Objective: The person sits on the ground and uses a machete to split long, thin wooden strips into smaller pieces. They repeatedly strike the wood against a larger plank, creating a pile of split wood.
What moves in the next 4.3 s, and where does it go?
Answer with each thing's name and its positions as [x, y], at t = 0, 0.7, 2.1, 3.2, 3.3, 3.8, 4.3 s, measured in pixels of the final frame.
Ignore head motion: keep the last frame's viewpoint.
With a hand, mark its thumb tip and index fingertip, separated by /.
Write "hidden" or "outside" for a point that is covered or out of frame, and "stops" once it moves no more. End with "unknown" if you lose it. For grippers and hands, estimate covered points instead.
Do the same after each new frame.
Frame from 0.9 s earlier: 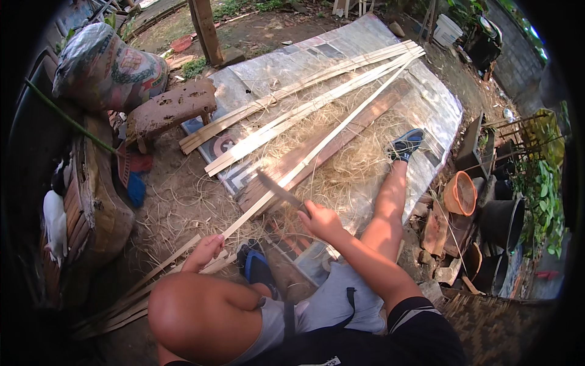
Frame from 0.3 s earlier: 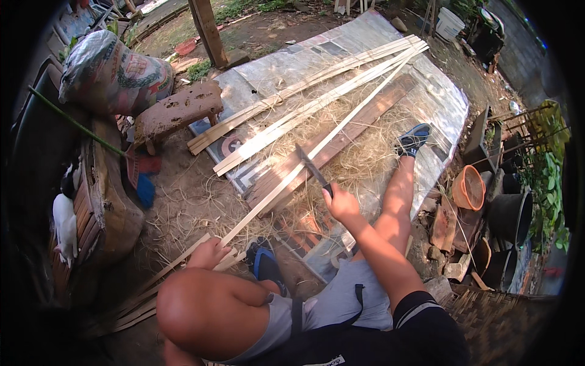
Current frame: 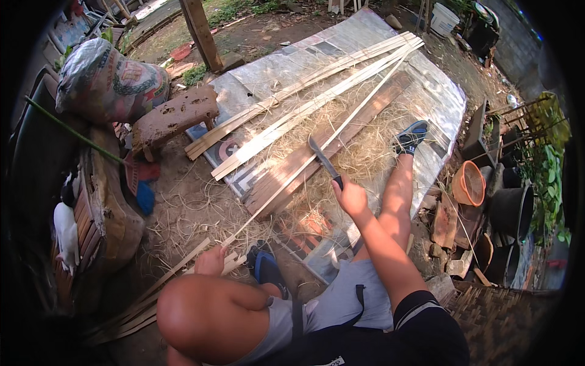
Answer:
machete with black handle: [326, 164] [305, 173] [313, 165] [265, 222] [295, 183] [307, 174] [317, 165]
long thin pale wooden strip: [300, 170] [288, 174] [286, 182] [293, 177] [289, 177] stops
left hand: [224, 248]/[219, 255] [219, 259]/[216, 268] [208, 269]/[208, 275] [230, 244]/[228, 255] [223, 252]/[221, 264] [212, 260]/[216, 269] [223, 254]/[220, 256]
right hand: [332, 187]/[341, 181] [323, 184]/[332, 179] [317, 188]/[325, 182] [290, 229]/[295, 216] [310, 200]/[318, 192] [310, 202]/[316, 195] [319, 192]/[328, 187]

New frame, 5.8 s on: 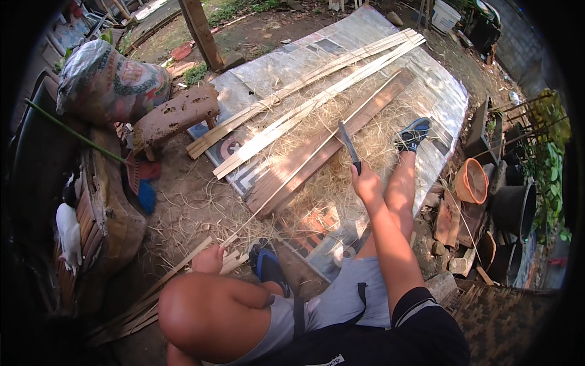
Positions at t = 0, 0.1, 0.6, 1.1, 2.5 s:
machete with black handle: [350, 147] [310, 165] [284, 193] [318, 161] [266, 227]
long thin pale wooden strip: [287, 182] [278, 183] [283, 182] [281, 187] [290, 193]
left hand: [224, 247]/[219, 253] [226, 245]/[221, 252] [231, 245]/[227, 254] [214, 260]/[214, 270] [231, 241]/[226, 246]
right hand: [340, 174]/[349, 172] [320, 188]/[328, 186] [304, 209]/[311, 198] [324, 184]/[332, 182] [293, 231]/[298, 216]

